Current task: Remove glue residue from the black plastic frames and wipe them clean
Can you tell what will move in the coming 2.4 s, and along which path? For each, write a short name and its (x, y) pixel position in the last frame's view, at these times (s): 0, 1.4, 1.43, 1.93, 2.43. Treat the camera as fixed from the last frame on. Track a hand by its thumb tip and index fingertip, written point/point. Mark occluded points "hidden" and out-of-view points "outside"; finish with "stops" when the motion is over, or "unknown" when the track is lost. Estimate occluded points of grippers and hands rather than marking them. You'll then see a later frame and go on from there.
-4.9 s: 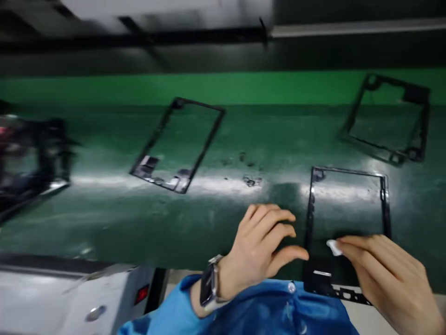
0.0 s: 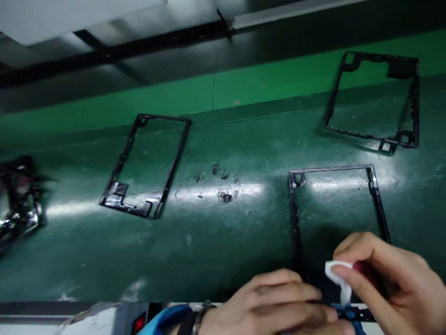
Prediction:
left hand: (321, 334)/(335, 309) (307, 266)/(298, 198) (308, 268)/(298, 198) (310, 278)/(298, 198) (312, 282)/(298, 197)

